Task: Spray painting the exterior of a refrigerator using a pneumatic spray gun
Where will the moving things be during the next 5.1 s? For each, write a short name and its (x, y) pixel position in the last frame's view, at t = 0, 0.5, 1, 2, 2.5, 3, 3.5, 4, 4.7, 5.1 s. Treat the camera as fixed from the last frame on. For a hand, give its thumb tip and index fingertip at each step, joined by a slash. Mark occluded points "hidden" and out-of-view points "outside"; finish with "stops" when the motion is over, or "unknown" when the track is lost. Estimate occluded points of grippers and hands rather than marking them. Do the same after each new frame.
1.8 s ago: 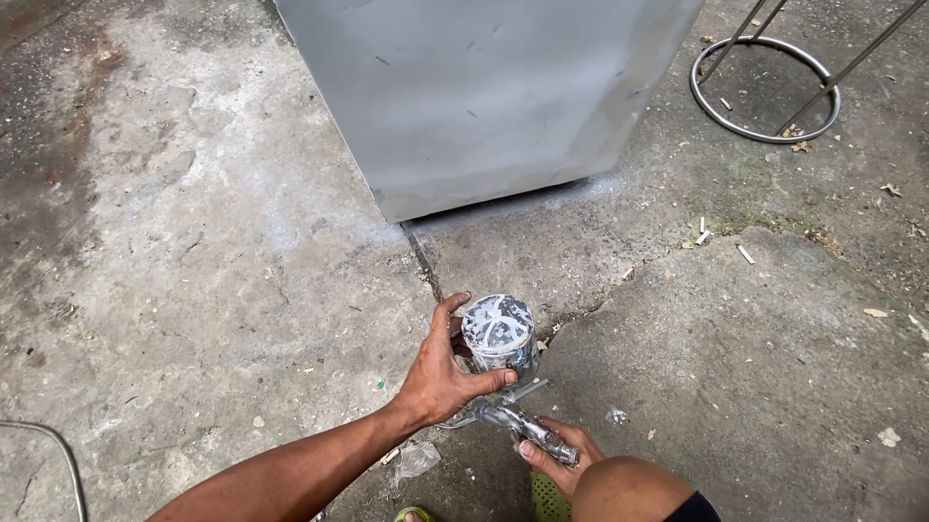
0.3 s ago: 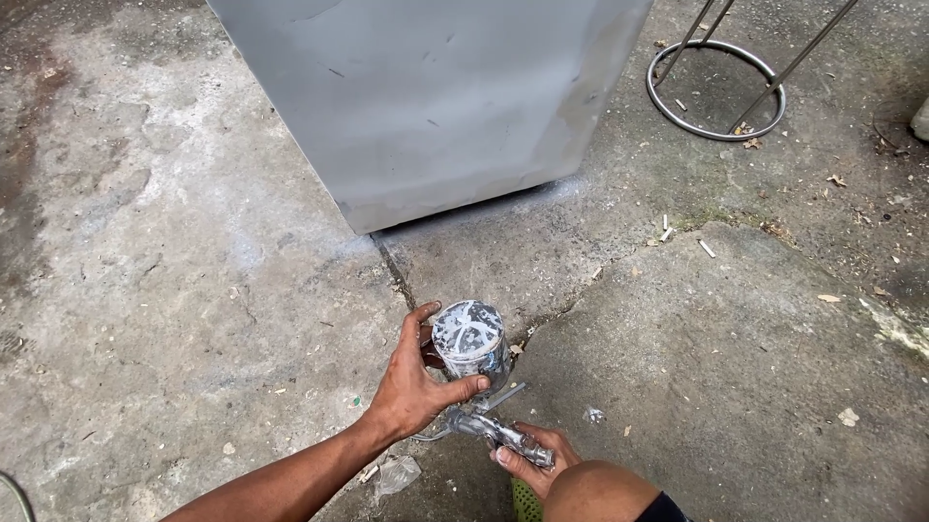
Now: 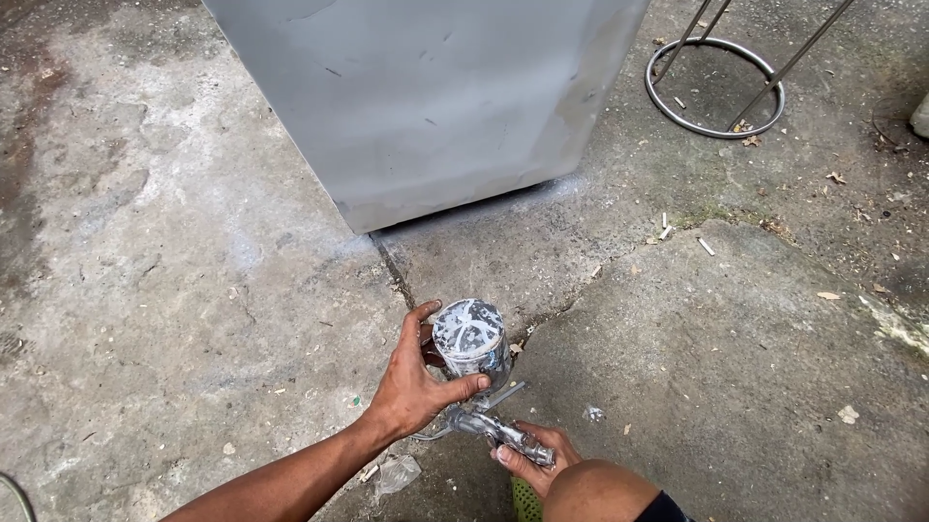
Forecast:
paint-stained metal spray gun: (476, 377) (585, 330) hidden hidden hidden hidden (801, 30) (638, 230) (651, 209) (690, 141)
orange coiled air hose: hidden outside hidden hidden hidden hidden outside (594, 455) (616, 441) (620, 402)
left hand: (487, 383)/(437, 306) (409, 310)/(389, 266) unknown
right hand: (498, 450)/(498, 441) (597, 410)/(575, 408) unknown

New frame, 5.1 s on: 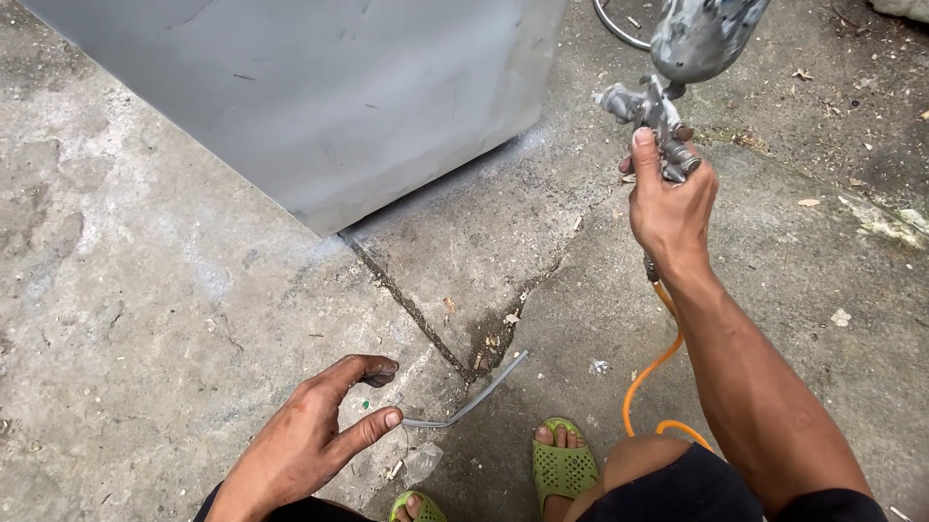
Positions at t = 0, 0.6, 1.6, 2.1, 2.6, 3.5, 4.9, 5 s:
paint-stained metal spray gun: (682, 70) (655, 124) (651, 113) (672, 87) (680, 72) (612, 197) (378, 235) (375, 222)
orange coiled air hose: (646, 380) (656, 401) (653, 401) (631, 403) (646, 395) (634, 393) hidden hidden
left hand: (397, 414)/(393, 371) (407, 415)/(403, 376) (410, 421)/(406, 380) (408, 424)/(404, 381) (406, 431)/(400, 385) (401, 429)/(391, 387) (294, 502)/(291, 474) (295, 505)/(292, 474)
right hand: (644, 136)/(633, 172) (626, 178)/(641, 215) (619, 171)/(625, 210) (614, 174)/(619, 194) (633, 148)/(631, 176) (594, 270)/(593, 295) (373, 300)/(413, 288) (373, 297)/(400, 292)

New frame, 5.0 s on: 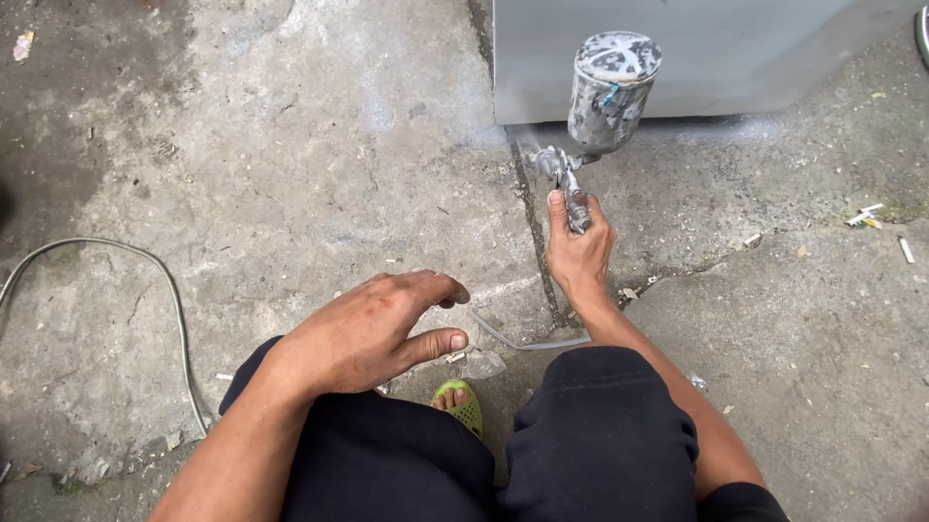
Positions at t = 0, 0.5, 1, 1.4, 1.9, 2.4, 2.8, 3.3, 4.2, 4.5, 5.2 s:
paint-stained metal spray gun: (597, 128) (591, 171) (843, 254) (843, 281) (772, 284) (872, 274) outside (919, 257) outside (895, 205) (902, 189)
orange coiled air hose: hidden hidden hidden hidden hidden hidden (752, 445) (755, 442) (734, 425) (723, 425) (723, 404)
left hand: (473, 337)/(457, 311) (478, 344)/(463, 312) (500, 335)/(491, 303) (549, 327)/(531, 299) (575, 330)/(550, 302) (586, 332)/(561, 302) (567, 340)/(553, 302) (560, 339)/(549, 303) (551, 335)/(540, 300) (552, 340)/(540, 302) (548, 345)/(534, 305)
right hand: (556, 200)/(570, 210) (562, 228)/(573, 239) (763, 287)/(738, 304) (774, 319)/(735, 339) (743, 340)/(713, 386) (801, 317)/(758, 332) (849, 292)/(859, 327) (827, 294)/(795, 305) (855, 255)/(849, 272) (809, 247)/(806, 262) (817, 223)/(820, 247)

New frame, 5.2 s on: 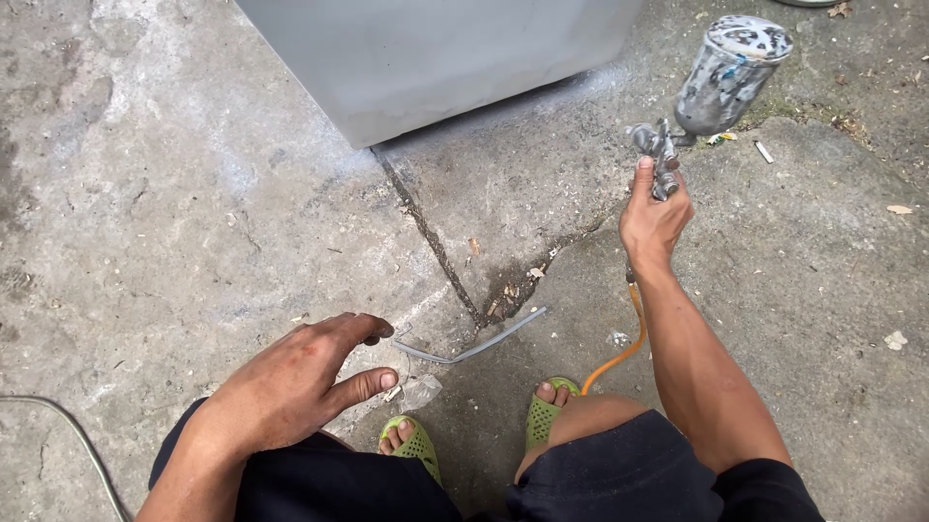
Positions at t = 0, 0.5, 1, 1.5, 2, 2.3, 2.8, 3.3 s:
paint-stained metal spray gun: (705, 107) (568, 139) (694, 114) (447, 148) (617, 118) (478, 134) (650, 89) outside
orange coiled air hose: (627, 352) (576, 376) (604, 357) (522, 372) (561, 358) (519, 364) (580, 334) outside
left hand: (395, 378)/(390, 335) (396, 383)/(390, 336) (394, 389)/(386, 340) (373, 390)/(361, 346) (370, 391)/(366, 347) (365, 390)/(359, 353) (388, 375)/(384, 331) (379, 411)/(371, 372)
right hand: (647, 161)/(666, 178) (546, 199)/(544, 216) (628, 167)/(661, 178) (443, 209)/(447, 238) (560, 176)/(595, 182) (462, 199)/(488, 205) (599, 142)/(596, 165) outside

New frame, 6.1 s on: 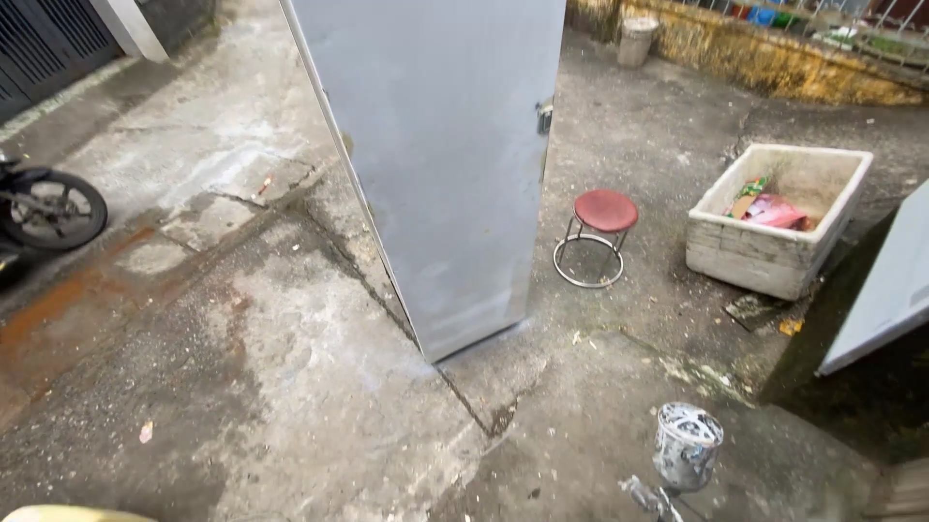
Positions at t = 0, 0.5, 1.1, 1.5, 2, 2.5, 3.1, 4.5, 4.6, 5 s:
paint-stained metal spray gun: (679, 467) (715, 518) (685, 506) (658, 477) (710, 391) (778, 244) (741, 246) (823, 444) (838, 474) outside
orange coiled air hose: hidden hidden hidden hidden outside (758, 379) (735, 334) outside outside outside
left hand: outside outside outside outside outside (472, 477)/(463, 489) (484, 438)/(477, 444) (701, 391)/(697, 391) (734, 436)/(739, 439) outside
right hand: (670, 504)/(677, 518) outside outside outside (686, 450)/(673, 458) (745, 295)/(735, 297) (724, 288)/(713, 301) (781, 470)/(789, 493) (793, 499)/outside outside

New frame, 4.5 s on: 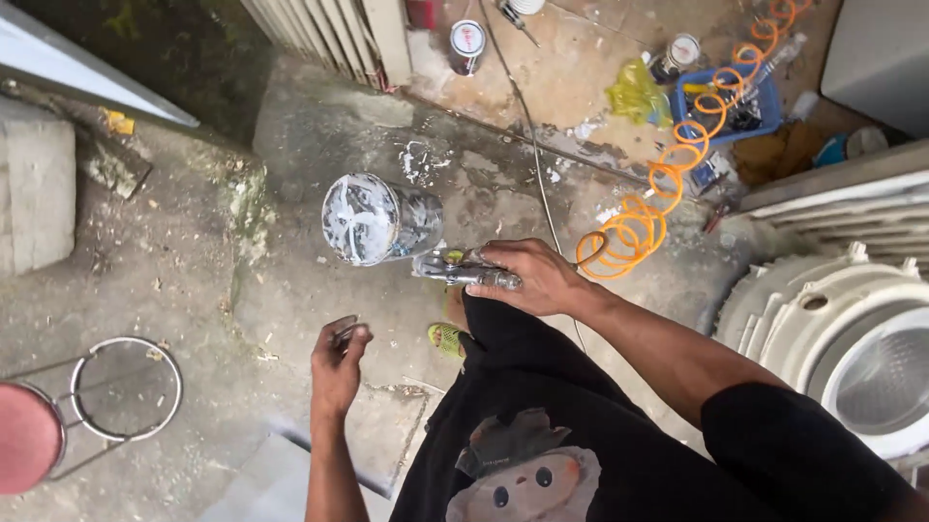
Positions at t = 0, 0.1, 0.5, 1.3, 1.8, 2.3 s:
paint-stained metal spray gun: (406, 236) (438, 221) (565, 140) (606, 90) (597, 98) (599, 98)
orange coiled air hose: (660, 188) (691, 172) (764, 109) (702, 120) (698, 132) (693, 134)
left hand: (364, 328)/(357, 321) (418, 299)/(408, 281) (598, 177)/(549, 174) (618, 104)/(599, 108) (607, 105)/(585, 111) (613, 103)/(587, 111)
right hand: (470, 285)/(486, 267) (499, 271)/(516, 260) (604, 185)/(611, 176) (616, 112)/(615, 114) (611, 122)/(610, 125) (675, 92)/(675, 100)

